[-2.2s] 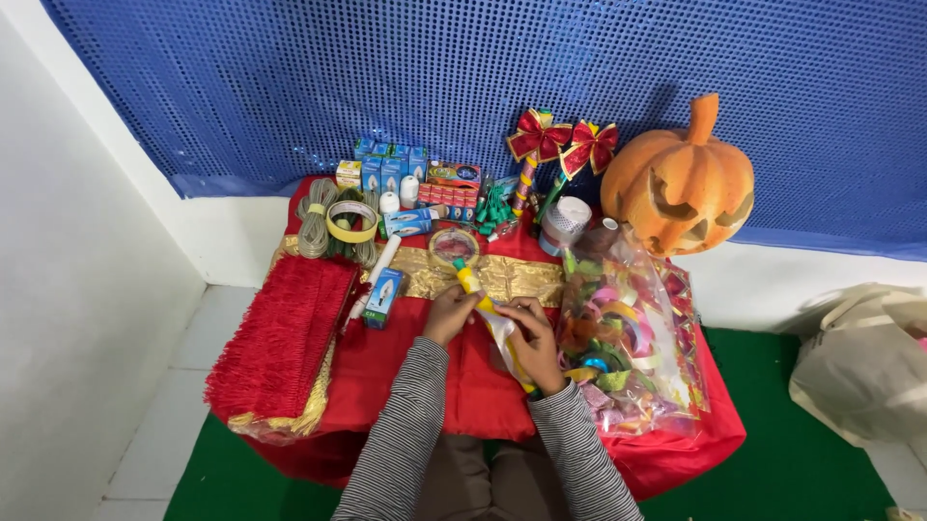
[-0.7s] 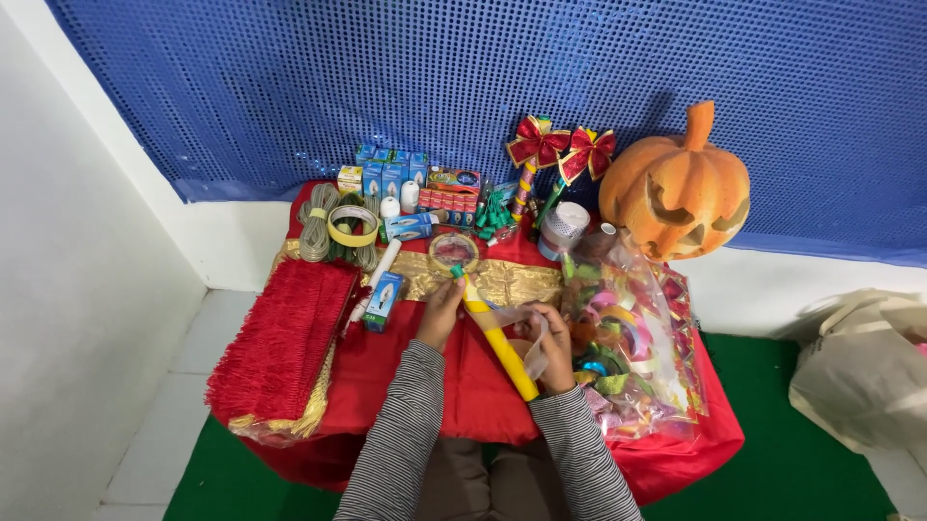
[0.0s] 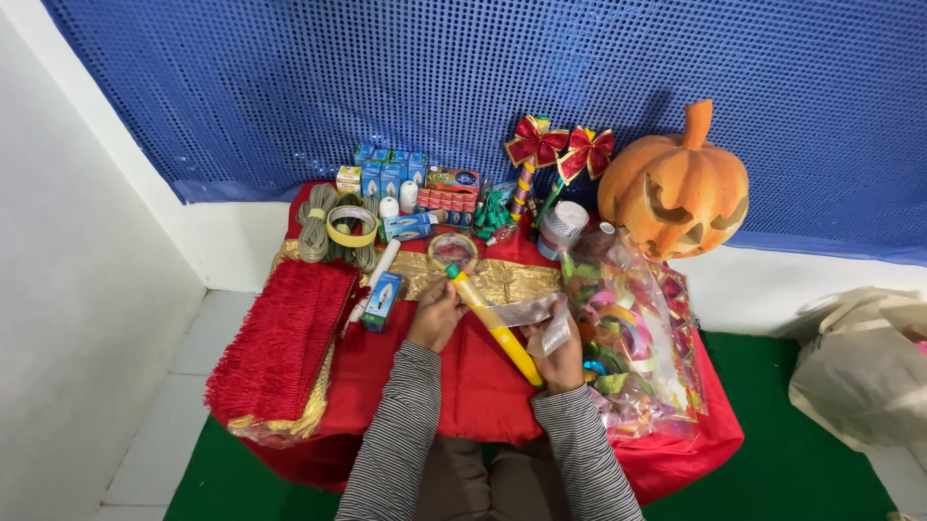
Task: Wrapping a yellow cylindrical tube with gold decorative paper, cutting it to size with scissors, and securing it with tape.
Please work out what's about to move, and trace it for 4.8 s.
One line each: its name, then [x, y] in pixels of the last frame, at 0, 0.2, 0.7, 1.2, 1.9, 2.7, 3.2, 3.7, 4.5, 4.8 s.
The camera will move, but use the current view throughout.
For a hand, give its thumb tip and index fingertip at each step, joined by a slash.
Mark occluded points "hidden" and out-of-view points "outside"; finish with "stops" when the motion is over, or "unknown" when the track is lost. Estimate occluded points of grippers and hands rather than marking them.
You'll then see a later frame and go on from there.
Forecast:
yellow tube with green ends: [494, 326] [488, 323] [474, 316] [477, 315] [478, 311] [480, 316] [484, 324] [488, 318] [493, 319] [498, 312]
pale satin ribbon strip: [527, 314] [522, 310] [522, 305] [471, 311] [462, 323] [467, 299] [483, 314] [489, 312] [487, 309] [494, 300]
left hand: [450, 277]/[464, 267] [441, 278]/[454, 268] [426, 271]/[432, 261] [437, 271]/[437, 261] [445, 271]/[444, 259] [447, 274]/[444, 267] [447, 276]/[444, 268] [441, 277]/[445, 265] [447, 277]/[455, 259] [493, 303]/[489, 286]
right hand: [563, 302]/[552, 309] [562, 300]/[554, 312] [561, 305]/[577, 302] [473, 341]/[484, 301] [464, 316]/[466, 284] [477, 338]/[476, 336] [483, 306]/[478, 307] [510, 309]/[505, 306] [501, 301]/[495, 300] [513, 295]/[507, 295]

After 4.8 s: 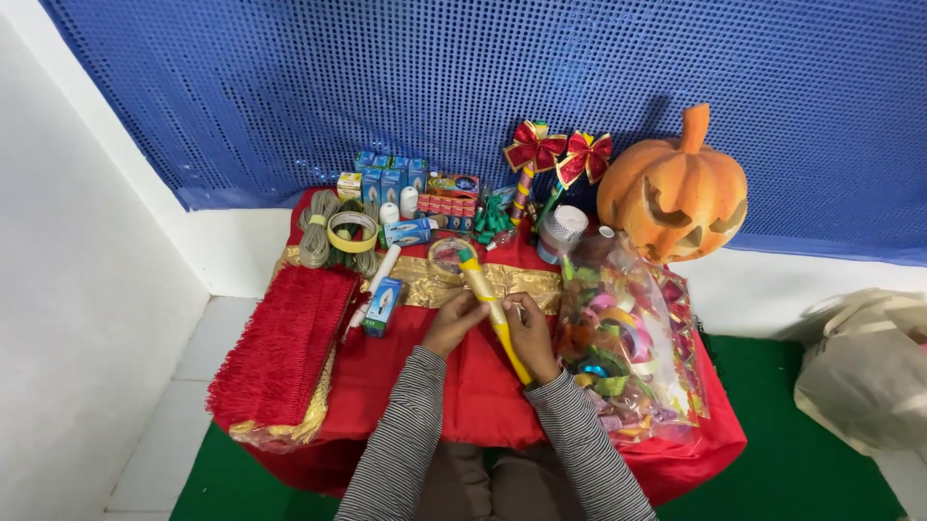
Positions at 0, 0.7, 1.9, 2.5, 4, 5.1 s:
yellow tube with green ends: [495, 317] [466, 338] [467, 337] [469, 339] [479, 335] [481, 344]
pale satin ribbon strip: [491, 305] [460, 333] [473, 335] [465, 334] [474, 331] [476, 337]
left hand: [491, 308]/[487, 291] [439, 298]/[420, 311] [423, 297]/[426, 319] [427, 293]/[426, 321] [453, 305]/[451, 303] [445, 312]/[441, 322]
right hand: [510, 299]/[504, 299] [476, 330]/[475, 328] [492, 325]/[486, 325] [490, 326]/[488, 327] [494, 323]/[496, 320] [493, 330]/[490, 333]

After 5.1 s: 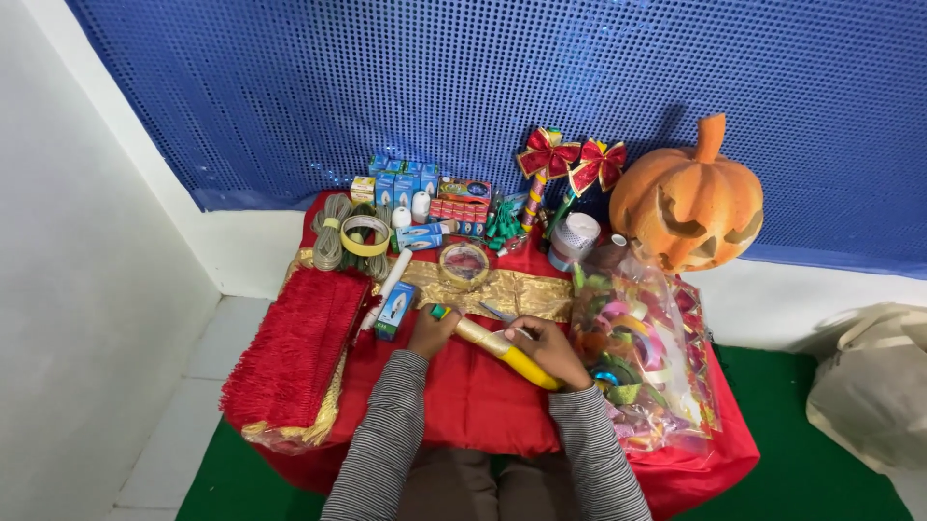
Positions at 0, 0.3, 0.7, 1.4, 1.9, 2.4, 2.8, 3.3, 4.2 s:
yellow tube with green ends: [497, 347] [501, 351] [503, 353] [486, 314] stops
pale satin ribbon strip: [492, 340] [508, 346] [509, 344] [494, 339] [498, 353] [505, 313] stops
left hand: [461, 314]/[457, 324] [460, 313]/[456, 321] [456, 308]/[451, 311] [434, 288]/[433, 295] [431, 292]/[432, 298] [437, 292]/[438, 301] [440, 293]/[440, 305] [436, 294]/[435, 303] [441, 297]/[438, 310]
right hand: [509, 334]/[506, 337] [525, 334]/[526, 339] [529, 331]/[528, 337] [487, 344]/[487, 349] [479, 348]/[483, 348] [524, 306]/[531, 306] [530, 310]/[550, 294] [528, 316]/[542, 320] [528, 312]/[535, 319]

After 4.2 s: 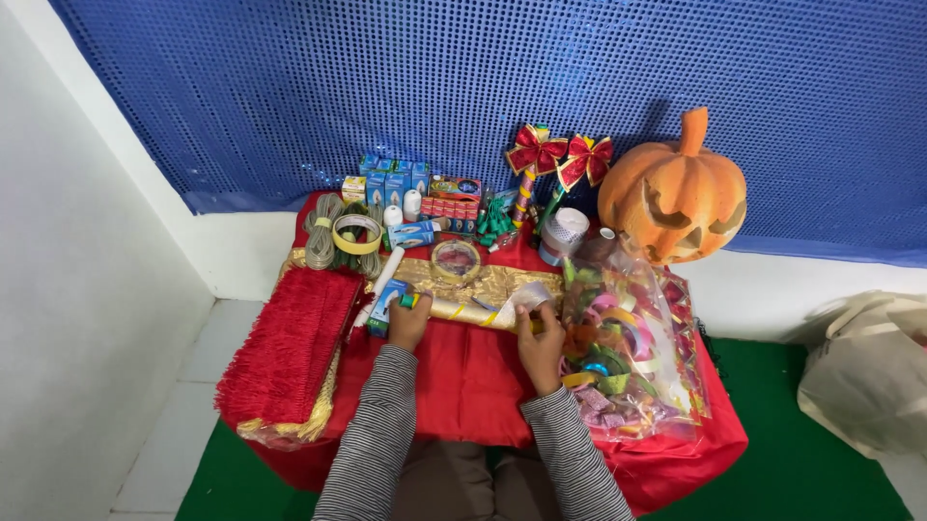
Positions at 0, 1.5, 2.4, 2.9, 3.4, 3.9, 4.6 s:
yellow tube with green ends: [472, 313] [475, 322] [473, 323] [472, 323] [474, 323] [468, 312] [455, 298]
left hand: [431, 296]/[428, 310] [435, 298]/[431, 313] [431, 296]/[428, 312] [427, 298]/[425, 314] [420, 296]/[420, 305] [411, 291]/[414, 293] [404, 288]/[405, 290]
right hand: [517, 308]/[524, 315] [519, 311]/[527, 317] [524, 316]/[559, 284] [523, 311]/[576, 285] [528, 311]/[520, 303] [514, 325]/[513, 313] [507, 323]/[501, 322]

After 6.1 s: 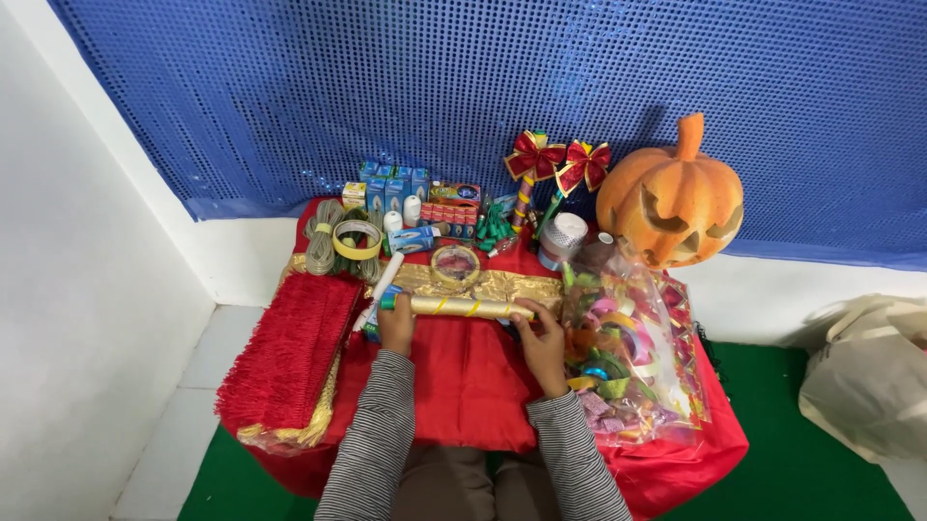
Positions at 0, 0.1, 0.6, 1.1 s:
yellow tube with green ends: [459, 307] [459, 307] [464, 292] [443, 296]
pale satin ribbon strip: [469, 308] [470, 309] [471, 295] [451, 299]
left hand: [409, 291]/[410, 294] [405, 290]/[409, 292] [440, 293]/[447, 307] [473, 305]/[474, 314]

